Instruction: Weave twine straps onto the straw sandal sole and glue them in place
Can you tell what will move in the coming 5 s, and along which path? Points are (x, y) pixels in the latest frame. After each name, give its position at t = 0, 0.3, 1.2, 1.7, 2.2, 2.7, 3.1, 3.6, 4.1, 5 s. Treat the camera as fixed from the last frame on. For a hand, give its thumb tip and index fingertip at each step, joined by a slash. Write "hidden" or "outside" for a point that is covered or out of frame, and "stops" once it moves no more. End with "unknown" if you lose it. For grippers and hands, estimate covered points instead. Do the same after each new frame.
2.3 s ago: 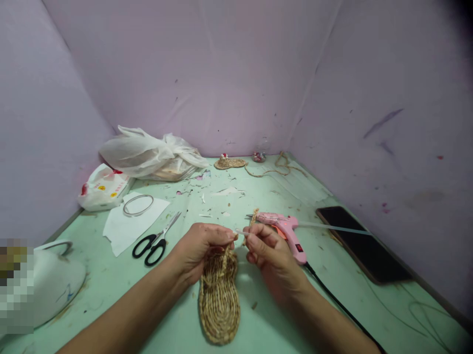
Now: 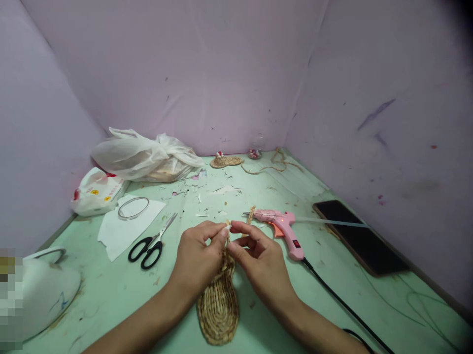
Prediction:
braided twine strap: (225, 267) (232, 261) (233, 273) (236, 268) (239, 268) (243, 266) (243, 280) (253, 304) (248, 300) (250, 283)
small white paper strip: (227, 228) (232, 230) (234, 231) (235, 231) (239, 227) (239, 235) (236, 238) (233, 241) (231, 243) (239, 239)
left hand: (229, 231)/(236, 240) (233, 236)/(240, 248) (233, 229)/(239, 245) (232, 233)/(238, 250) (234, 227)/(231, 240) (233, 240)/(240, 254) (229, 240)/(233, 254) (214, 260)/(239, 270) (233, 225)/(224, 257) (234, 245)/(238, 257)
right hand: (228, 243)/(229, 227) (228, 240)/(233, 229) (234, 236)/(233, 232) (234, 235)/(233, 234) (241, 229)/(241, 229) (238, 235)/(237, 236) (238, 241)/(240, 244) (234, 266)/(244, 272) (238, 249)/(233, 254) (238, 241)/(237, 243)

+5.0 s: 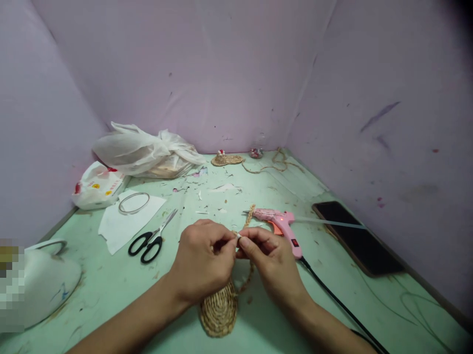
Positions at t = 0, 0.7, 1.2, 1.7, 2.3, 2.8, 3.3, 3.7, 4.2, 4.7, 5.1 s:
braided twine strap: (248, 278) (249, 282) (248, 297) (241, 272) (200, 259) (217, 271) (226, 291) (224, 284) (223, 289) (225, 289) (227, 289)
small white paper strip: (238, 236) hidden hidden (237, 225) (216, 209) (228, 240) (229, 258) (226, 250) (225, 256) stops
left hand: (233, 241)/(237, 253) (238, 234)/(238, 239) (232, 246)/(233, 258) (224, 215)/(230, 214) (214, 224)/(217, 230) (229, 248)/(225, 261) (229, 267)/(229, 285) (229, 256)/(227, 268) (232, 256)/(228, 274) (226, 262)/(227, 285) (225, 263)/(226, 286)
right hand: (237, 238)/(236, 240) (237, 240)/(236, 242) (238, 250)/(237, 264) (238, 234)/(235, 238) (236, 238)/(228, 256) (233, 243)/(230, 245) (227, 260)/(232, 267) (229, 253)/(226, 258) (229, 256)/(226, 264) (235, 265)/(228, 274) (235, 265)/(231, 273)

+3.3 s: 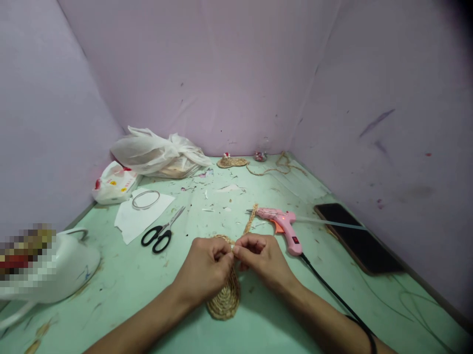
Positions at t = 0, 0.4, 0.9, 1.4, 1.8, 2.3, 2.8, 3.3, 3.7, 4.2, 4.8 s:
left hand: (233, 255)/(232, 270) (233, 246)/(231, 257) (235, 246)/(232, 262) (230, 251)/(231, 272) (229, 253)/(229, 273) (228, 251)/(228, 270) (228, 249)/(230, 266) (229, 249)/(226, 249) (225, 258)/(231, 270) (225, 252)/(225, 253) (227, 256)/(233, 268)
right hand: (231, 248)/(235, 255) (233, 243)/(230, 248) (233, 246)/(230, 254) (238, 253)/(231, 262) (238, 254)/(234, 262) (238, 252)/(230, 256) (236, 249)/(230, 253) (235, 246)/(237, 256) (236, 257)/(232, 265) (234, 248)/(233, 258) (236, 256)/(232, 265)

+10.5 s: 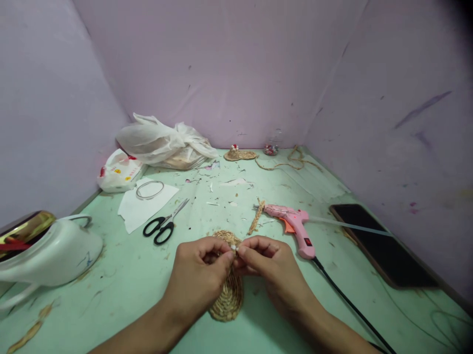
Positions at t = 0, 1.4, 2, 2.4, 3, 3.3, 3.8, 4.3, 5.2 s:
braided twine strap: (231, 276) (229, 283) (229, 283) (230, 283) (232, 283) (224, 285) (207, 297) (214, 287) (198, 276)
small white paper strip: (234, 249) (232, 255) (233, 256) (233, 255) (234, 255) (235, 254) (235, 270) (240, 258) (243, 255)
left hand: (235, 254)/(232, 260) (233, 261)/(237, 275) (232, 261)/(238, 274) (230, 259)/(234, 274) (230, 259)/(235, 279) (234, 261)/(238, 266) (228, 281)/(230, 282) (229, 270)/(229, 271) (223, 246)/(220, 248)
right hand: (236, 250)/(238, 255) (234, 259)/(233, 263) (236, 259)/(235, 264) (238, 260)/(237, 264) (239, 259)/(238, 265) (242, 258)/(239, 263) (245, 267)/(238, 268) (250, 259)/(248, 262) (248, 253)/(257, 262)

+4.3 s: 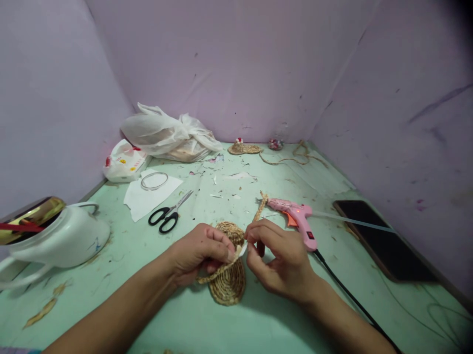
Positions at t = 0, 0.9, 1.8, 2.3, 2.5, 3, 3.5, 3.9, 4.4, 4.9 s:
braided twine strap: (219, 272) (204, 262) (266, 290) (263, 264) (250, 238) (231, 239) (229, 232) (226, 225) (227, 230) (228, 240)
small white paper strip: (243, 248) (247, 244) (231, 261) stops
left hand: (233, 257)/(233, 258) (228, 234)/(225, 237) (232, 235)/(233, 236) (231, 235)/(231, 232) (221, 234)/(231, 210) (220, 219)/(212, 233) (216, 216)/(209, 230) (206, 197)/(211, 216) (216, 226)/(208, 243) (216, 246)/(206, 252)
right hand: (253, 248)/(252, 251) (252, 242)/(261, 251) (249, 237)/(250, 246) (247, 238)/(240, 256) (255, 240)/(252, 254) (244, 252)/(236, 236) (255, 235)/(249, 239) (258, 237)/(246, 238) (260, 235)/(244, 238) (252, 237)/(239, 234)

